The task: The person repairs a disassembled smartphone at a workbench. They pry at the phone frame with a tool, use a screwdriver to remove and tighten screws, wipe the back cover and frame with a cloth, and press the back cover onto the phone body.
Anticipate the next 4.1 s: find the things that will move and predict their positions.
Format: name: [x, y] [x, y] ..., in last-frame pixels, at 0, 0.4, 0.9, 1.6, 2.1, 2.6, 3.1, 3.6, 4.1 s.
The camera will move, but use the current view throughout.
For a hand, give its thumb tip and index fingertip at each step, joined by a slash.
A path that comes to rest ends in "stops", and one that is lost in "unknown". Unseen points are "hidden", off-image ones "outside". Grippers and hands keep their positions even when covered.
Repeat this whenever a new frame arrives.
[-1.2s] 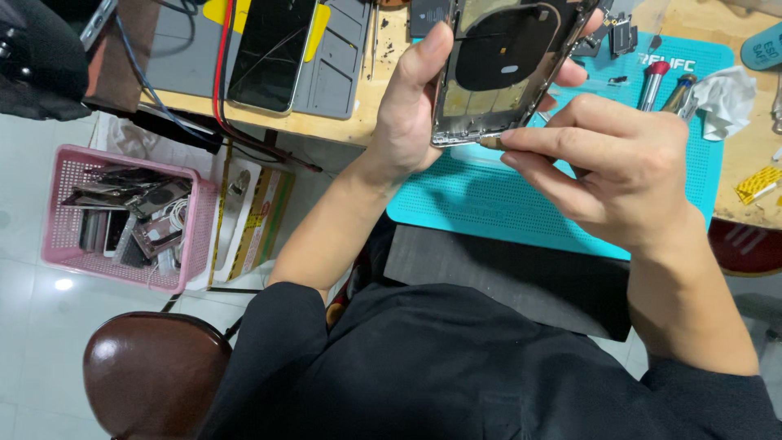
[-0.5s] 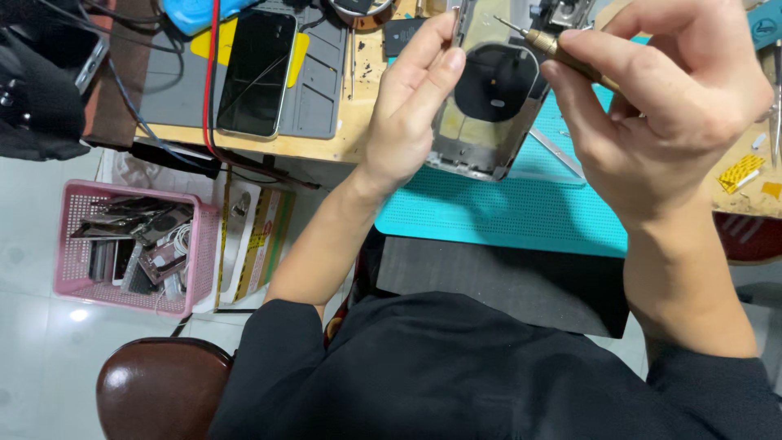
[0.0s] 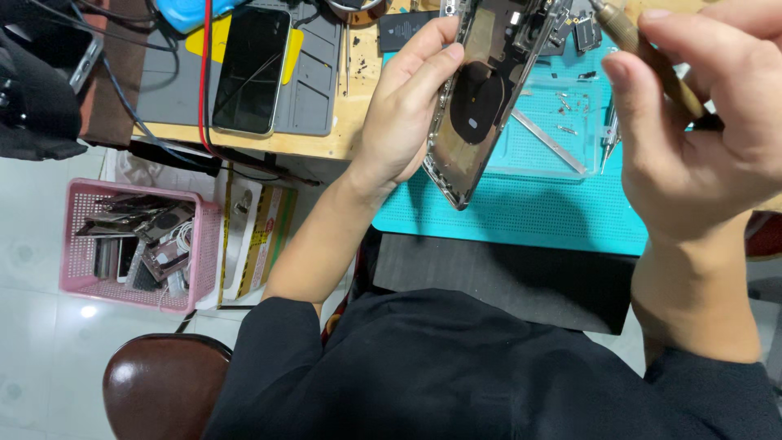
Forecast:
smartphone rear housing with charging coil: [484, 95] [493, 98] [487, 98] [487, 97] [485, 99] [477, 90] [473, 87] [471, 83] [464, 79]
brass-handled screwdriver: [648, 59] [521, 81] [503, 76] [500, 76] [496, 76] [483, 60] [482, 53] [477, 49] [468, 46]
left hand: [455, 49]/[482, 38] [464, 52]/[473, 35] [463, 47]/[468, 28] [465, 51]/[470, 28] [462, 51]/[466, 24] [452, 50]/[452, 17] [450, 45]/[450, 12] [444, 43]/[445, 5] [436, 39]/[436, 2]
right hand: [626, 83]/[656, 42] [544, 94]/[547, 83] [536, 87]/[517, 74] [530, 88]/[517, 78] [518, 86]/[516, 72] [490, 69]/[500, 65] [489, 61]/[501, 54] [487, 57]/[493, 48] [478, 43]/[483, 48]

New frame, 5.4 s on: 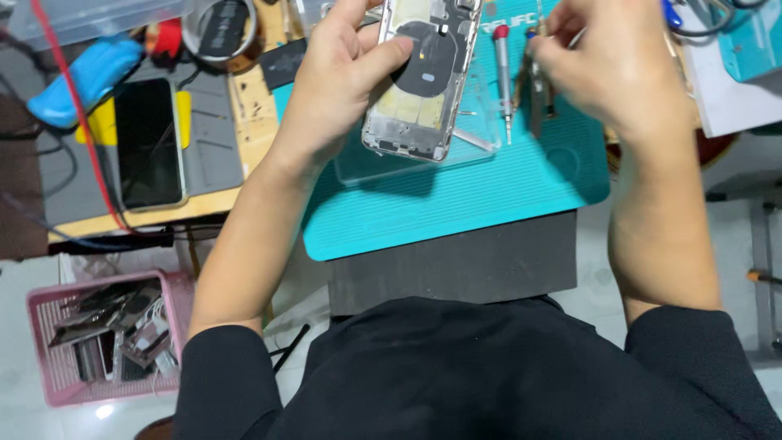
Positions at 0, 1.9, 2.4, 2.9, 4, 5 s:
smartphone rear housing with charging coil: [423, 59] [349, 79] [276, 75] [315, 72] [368, 90] [367, 113]
silver screwdriver with red cap: [503, 79] [496, 38] [374, 118] [411, 122] [503, 45] [443, 76]
left hand: [404, 45]/outside [327, 84]/[325, 47] [229, 70]/[219, 66] [277, 69]/[264, 54] [347, 87]/[351, 59] [348, 109]/[347, 83]
right hand: [543, 46]/[555, 38] [535, 16]/[521, 26] [405, 124]/[372, 107] [431, 130]/[433, 120] [488, 53]/[476, 47] [445, 91]/[467, 16]

